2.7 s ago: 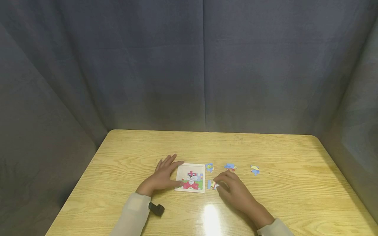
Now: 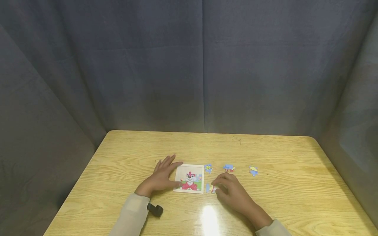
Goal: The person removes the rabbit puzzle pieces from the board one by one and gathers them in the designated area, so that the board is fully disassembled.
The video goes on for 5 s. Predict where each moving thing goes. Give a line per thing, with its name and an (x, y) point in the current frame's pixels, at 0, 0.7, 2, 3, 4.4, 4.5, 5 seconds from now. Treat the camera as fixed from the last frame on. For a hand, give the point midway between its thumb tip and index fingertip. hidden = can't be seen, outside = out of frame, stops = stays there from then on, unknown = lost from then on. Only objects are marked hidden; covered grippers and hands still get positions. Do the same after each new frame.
right hand: (214, 184) (213, 182) (187, 170) (193, 171) stops

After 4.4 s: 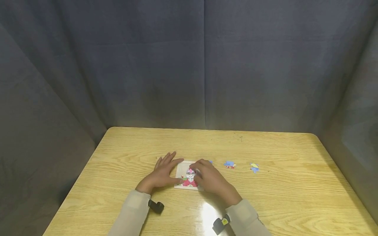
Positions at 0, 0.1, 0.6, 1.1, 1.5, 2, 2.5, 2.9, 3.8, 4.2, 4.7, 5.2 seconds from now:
rabbit face puzzle piece: (191, 174) (191, 174) (191, 173) (191, 173) (191, 173) (191, 173) (192, 171) (199, 174) (230, 184) (232, 185) stops
right hand: (193, 168) (193, 168) (192, 169) (192, 169) (192, 169) (192, 169) (193, 167) (202, 170) (229, 179) (231, 181) stops

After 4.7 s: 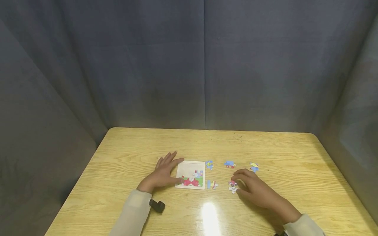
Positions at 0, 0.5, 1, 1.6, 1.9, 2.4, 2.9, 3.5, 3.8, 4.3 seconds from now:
right hand: (232, 181) (232, 181) (232, 181) (224, 172) (211, 170) (199, 167) (199, 169) (200, 172) stops

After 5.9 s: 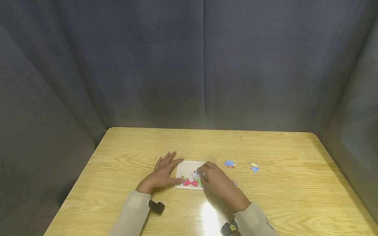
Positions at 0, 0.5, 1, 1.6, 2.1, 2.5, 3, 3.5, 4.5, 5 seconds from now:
pale blue and white puzzle piece: (196, 175) (197, 175) (195, 176) (208, 187) (234, 188) (245, 189) (255, 191) stops
right hand: (200, 171) (200, 173) (199, 173) (211, 184) (236, 185) (247, 186) (255, 187) stops

